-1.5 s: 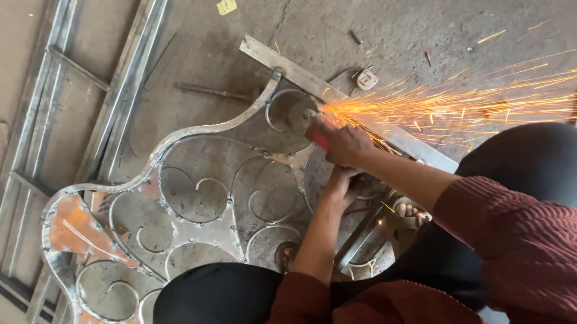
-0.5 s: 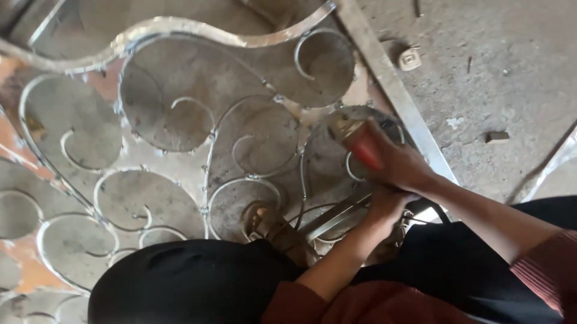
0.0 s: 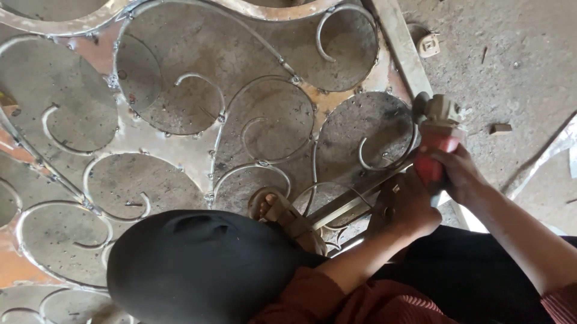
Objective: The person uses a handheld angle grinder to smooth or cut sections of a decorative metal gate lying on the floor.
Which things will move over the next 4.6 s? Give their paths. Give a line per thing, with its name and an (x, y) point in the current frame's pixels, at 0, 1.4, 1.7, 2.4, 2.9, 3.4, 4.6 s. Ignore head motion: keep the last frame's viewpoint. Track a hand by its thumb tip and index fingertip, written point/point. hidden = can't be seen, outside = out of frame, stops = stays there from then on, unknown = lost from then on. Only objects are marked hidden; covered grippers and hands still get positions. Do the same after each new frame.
red angle grinder: (436, 148) (440, 80) (436, 83) (440, 81) (555, 103) (453, 120) (423, 117)
left hand: (430, 214)/(411, 171) (523, 102)/(508, 95) (513, 100)/(501, 93) (517, 107)/(507, 96) (534, 172)/(503, 130) (447, 152)/(437, 131) (427, 148)/(417, 126)
right hand: (426, 153)/(433, 138) (425, 106)/(429, 44) (424, 109)/(427, 47) (428, 103)/(437, 40) (536, 111)/(570, 78) (439, 116)/(445, 118) (418, 126)/(465, 97)

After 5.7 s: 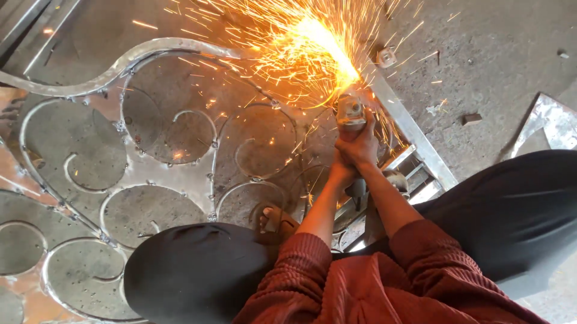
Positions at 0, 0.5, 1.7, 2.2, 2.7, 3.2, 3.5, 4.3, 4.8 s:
red angle grinder: (352, 132) (351, 133) (351, 133) (348, 134) (348, 134) (339, 135) (349, 133) (340, 132) (350, 133)
left hand: (373, 165)/(355, 143) (370, 166)/(355, 144) (366, 158)/(354, 141) (364, 163)/(351, 143) (364, 164)/(351, 143) (362, 162)/(349, 142) (362, 162)/(349, 142) (360, 158)/(349, 139) (357, 159)/(348, 142)

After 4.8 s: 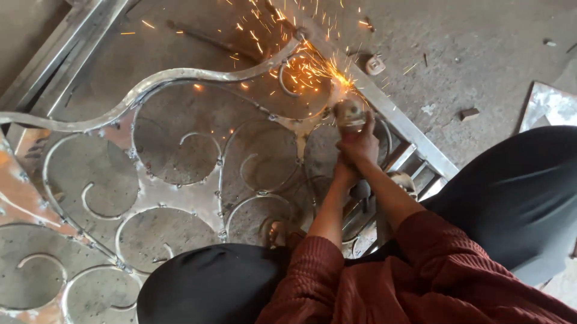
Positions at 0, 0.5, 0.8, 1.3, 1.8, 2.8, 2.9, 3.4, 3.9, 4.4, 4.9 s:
red angle grinder: (352, 134) (348, 134) (345, 135) (343, 132) (333, 126) (344, 115) (343, 115) (348, 120) stops
left hand: (365, 159)/(354, 143) (368, 156)/(354, 139) (364, 153)/(355, 136) (362, 154)/(351, 141) (325, 158)/(312, 138) (343, 149)/(330, 125) (344, 148)/(331, 126) (347, 146)/(335, 127) (345, 146)/(334, 124) (341, 149)/(330, 123) (340, 149)/(328, 121)
right hand: (338, 143)/(371, 109) (336, 143)/(364, 105) (335, 143)/(362, 105) (333, 140)/(363, 106) (322, 126)/(338, 121) (332, 113)/(348, 114) (332, 114)/(348, 112) (335, 115)/(348, 116) (338, 115)/(346, 115) stops

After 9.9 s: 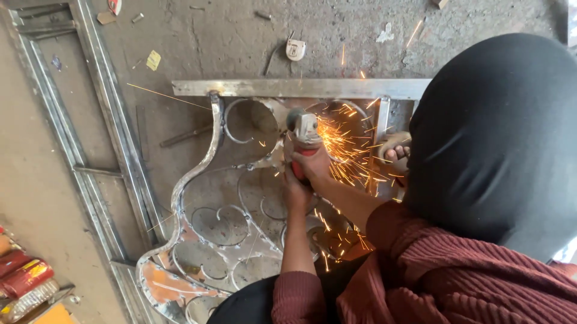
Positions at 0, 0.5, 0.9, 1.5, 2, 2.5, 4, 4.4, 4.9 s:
right hand: (295, 154)/(311, 143) (298, 152)/(314, 142) (298, 154)/(312, 146) (299, 153)/(316, 145) (298, 157)/(312, 149) (301, 152)/(319, 144) (287, 159)/(304, 148) (285, 162)/(296, 150) (287, 162)/(303, 152)

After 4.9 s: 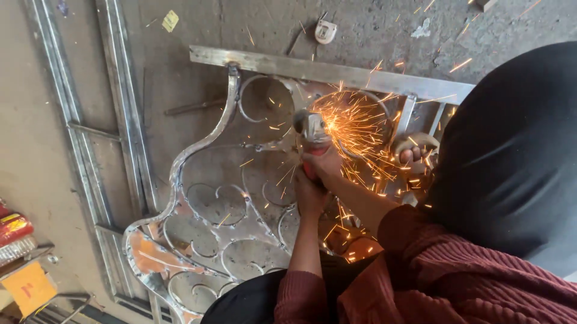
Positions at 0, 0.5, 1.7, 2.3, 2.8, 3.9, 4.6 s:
red angle grinder: (315, 149) (314, 148) (311, 151) (310, 147) (311, 148) (333, 145) (329, 162)
left hand: (330, 176)/(307, 166) (328, 176)/(305, 164) (327, 177)/(304, 168) (329, 173)/(308, 166) (326, 172)/(309, 166) (340, 171)/(322, 160) (351, 189)/(329, 183)
right hand: (304, 155)/(320, 146) (304, 155)/(317, 146) (299, 160)/(313, 150) (298, 157)/(313, 145) (299, 155)/(311, 145) (319, 148)/(338, 136) (321, 170)/(332, 158)

